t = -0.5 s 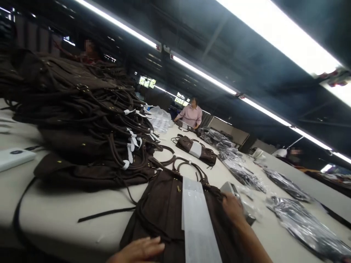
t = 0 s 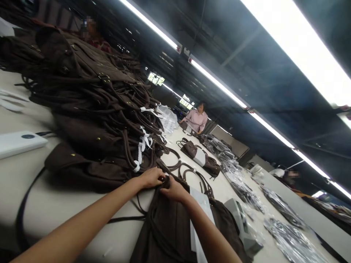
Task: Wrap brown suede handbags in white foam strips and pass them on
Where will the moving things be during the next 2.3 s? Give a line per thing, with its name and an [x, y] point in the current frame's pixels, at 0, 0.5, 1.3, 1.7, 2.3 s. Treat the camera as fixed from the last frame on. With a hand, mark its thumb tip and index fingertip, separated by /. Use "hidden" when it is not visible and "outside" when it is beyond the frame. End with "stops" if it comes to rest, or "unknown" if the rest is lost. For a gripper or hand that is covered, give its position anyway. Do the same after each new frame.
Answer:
brown suede handbag with white foam band: [186, 228] [187, 228] [190, 234] [187, 235] [190, 236]
left hand: [160, 183]/[164, 181] [163, 176]/[164, 175] [169, 193]/[174, 188] [173, 194]/[178, 198] [169, 217]/[172, 213]

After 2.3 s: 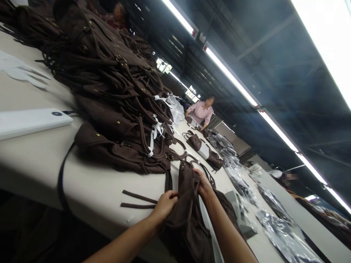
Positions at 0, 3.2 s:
brown suede handbag with white foam band: [197, 216] [206, 235]
left hand: [179, 198]/[181, 196] [176, 215]/[172, 207]
right hand: [192, 170]/[192, 169] [177, 201]/[175, 184]

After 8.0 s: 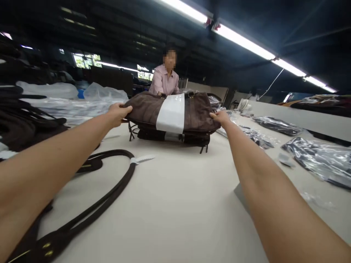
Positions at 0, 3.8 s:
brown suede handbag with white foam band: [173, 113] [182, 106]

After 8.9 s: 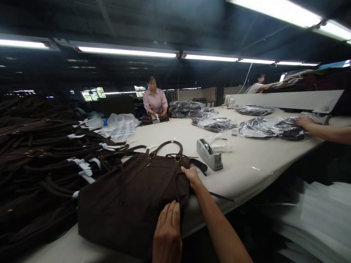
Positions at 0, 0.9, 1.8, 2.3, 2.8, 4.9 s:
brown suede handbag: [134, 201] [137, 200] [137, 197] [145, 196] [137, 199] [154, 189]
left hand: [170, 223]/[178, 203] [163, 225]/[175, 207] [144, 203]/[137, 189] [156, 211]/[158, 192] [163, 224]/[175, 210] unknown

